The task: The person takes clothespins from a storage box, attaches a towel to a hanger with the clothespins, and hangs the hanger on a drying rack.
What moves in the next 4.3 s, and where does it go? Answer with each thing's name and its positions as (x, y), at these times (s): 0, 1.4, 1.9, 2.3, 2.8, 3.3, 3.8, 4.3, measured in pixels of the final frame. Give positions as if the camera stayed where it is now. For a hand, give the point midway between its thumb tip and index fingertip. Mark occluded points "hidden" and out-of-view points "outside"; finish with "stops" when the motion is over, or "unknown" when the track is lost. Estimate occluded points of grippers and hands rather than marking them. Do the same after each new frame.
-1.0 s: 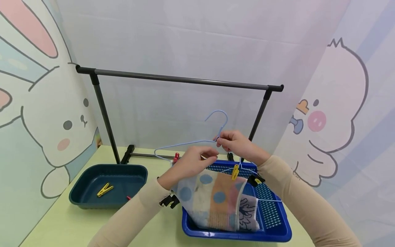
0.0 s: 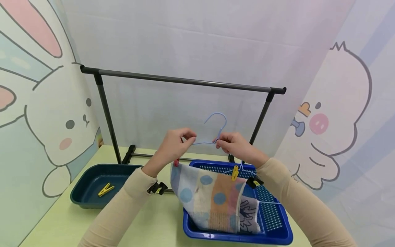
light blue wire hanger: (213, 143) (216, 138) (215, 130) (216, 121) (211, 106) (204, 92) (187, 94) (184, 96)
polka-dot towel: (207, 197) (209, 193) (209, 188) (207, 179) (200, 161) (193, 149) (185, 149) (181, 148)
yellow clothespin: (235, 173) (237, 168) (236, 163) (236, 155) (229, 142) (223, 131) (208, 130) (198, 131)
left hand: (196, 139) (201, 141) (199, 133) (198, 122) (191, 105) (183, 92) (171, 93) (169, 92)

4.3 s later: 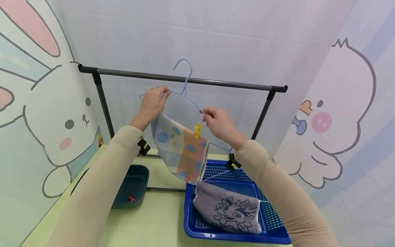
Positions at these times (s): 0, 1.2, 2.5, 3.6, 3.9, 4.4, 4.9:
light blue wire hanger: (183, 95) (177, 98) (168, 105) (153, 105) (149, 104) (144, 104) (142, 103)
polka-dot towel: (181, 148) (175, 149) (171, 155) (157, 155) (153, 155) (149, 154) (148, 153)
yellow clothespin: (198, 131) (188, 133) (180, 140) (165, 140) (161, 140) (157, 138) (156, 138)
left hand: (168, 91) (166, 96) (159, 104) (142, 102) (137, 102) (132, 101) (129, 101)
right hand: (202, 113) (196, 120) (188, 131) (172, 131) (168, 131) (164, 131) (162, 131)

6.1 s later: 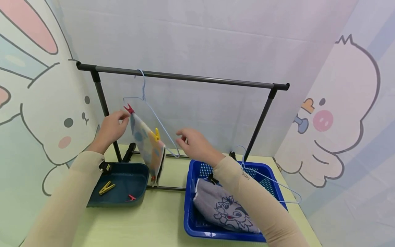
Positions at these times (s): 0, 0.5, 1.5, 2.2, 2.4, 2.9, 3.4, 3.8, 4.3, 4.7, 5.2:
left hand: (126, 116) (124, 138) (122, 167) (119, 180) (118, 182) (112, 180) (110, 181) (110, 183) (108, 188) stops
right hand: (174, 138) (191, 150) (225, 162) (238, 167) (241, 168) (246, 167) (246, 167) (247, 168) stops

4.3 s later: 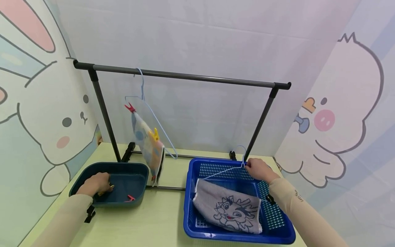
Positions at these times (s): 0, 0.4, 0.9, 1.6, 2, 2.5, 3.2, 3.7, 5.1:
light blue wire hanger: (243, 167) (243, 167) (242, 167) (242, 166) (241, 167) (240, 167) (242, 164) (244, 161) (249, 154)
grey dragon-print towel: (228, 209) (228, 209) (228, 209) (228, 209) (228, 209) (228, 209) (228, 209) (228, 209) (228, 201)
yellow clothespin: (110, 188) (111, 188) (111, 188) hidden hidden hidden (111, 182) (111, 179) (124, 176)
left hand: (107, 188) (107, 188) (108, 188) (108, 187) (109, 187) (109, 188) (109, 185) (110, 184) (126, 174)
right hand: (248, 169) (248, 170) (247, 171) (245, 172) (241, 168) (241, 168) (243, 165) (248, 162) (250, 153)

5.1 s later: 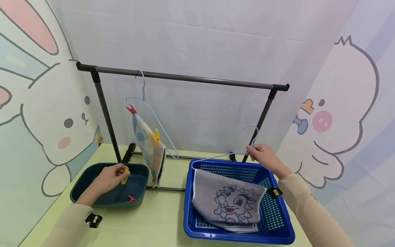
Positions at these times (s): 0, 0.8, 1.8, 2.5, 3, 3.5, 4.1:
yellow clothespin: (125, 176) (146, 177) (171, 178) (187, 174) (190, 174) (193, 171) (197, 168)
left hand: (127, 174) (148, 176) (173, 179) (188, 175) (192, 175) (195, 172) (198, 167)

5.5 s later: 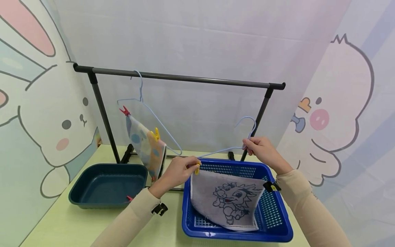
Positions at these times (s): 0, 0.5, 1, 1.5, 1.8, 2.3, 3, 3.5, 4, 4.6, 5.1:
left hand: (200, 168) (201, 169) (204, 169) (204, 170) (204, 170) (203, 166) (197, 168) (186, 176) (172, 182) (146, 181) (138, 182)

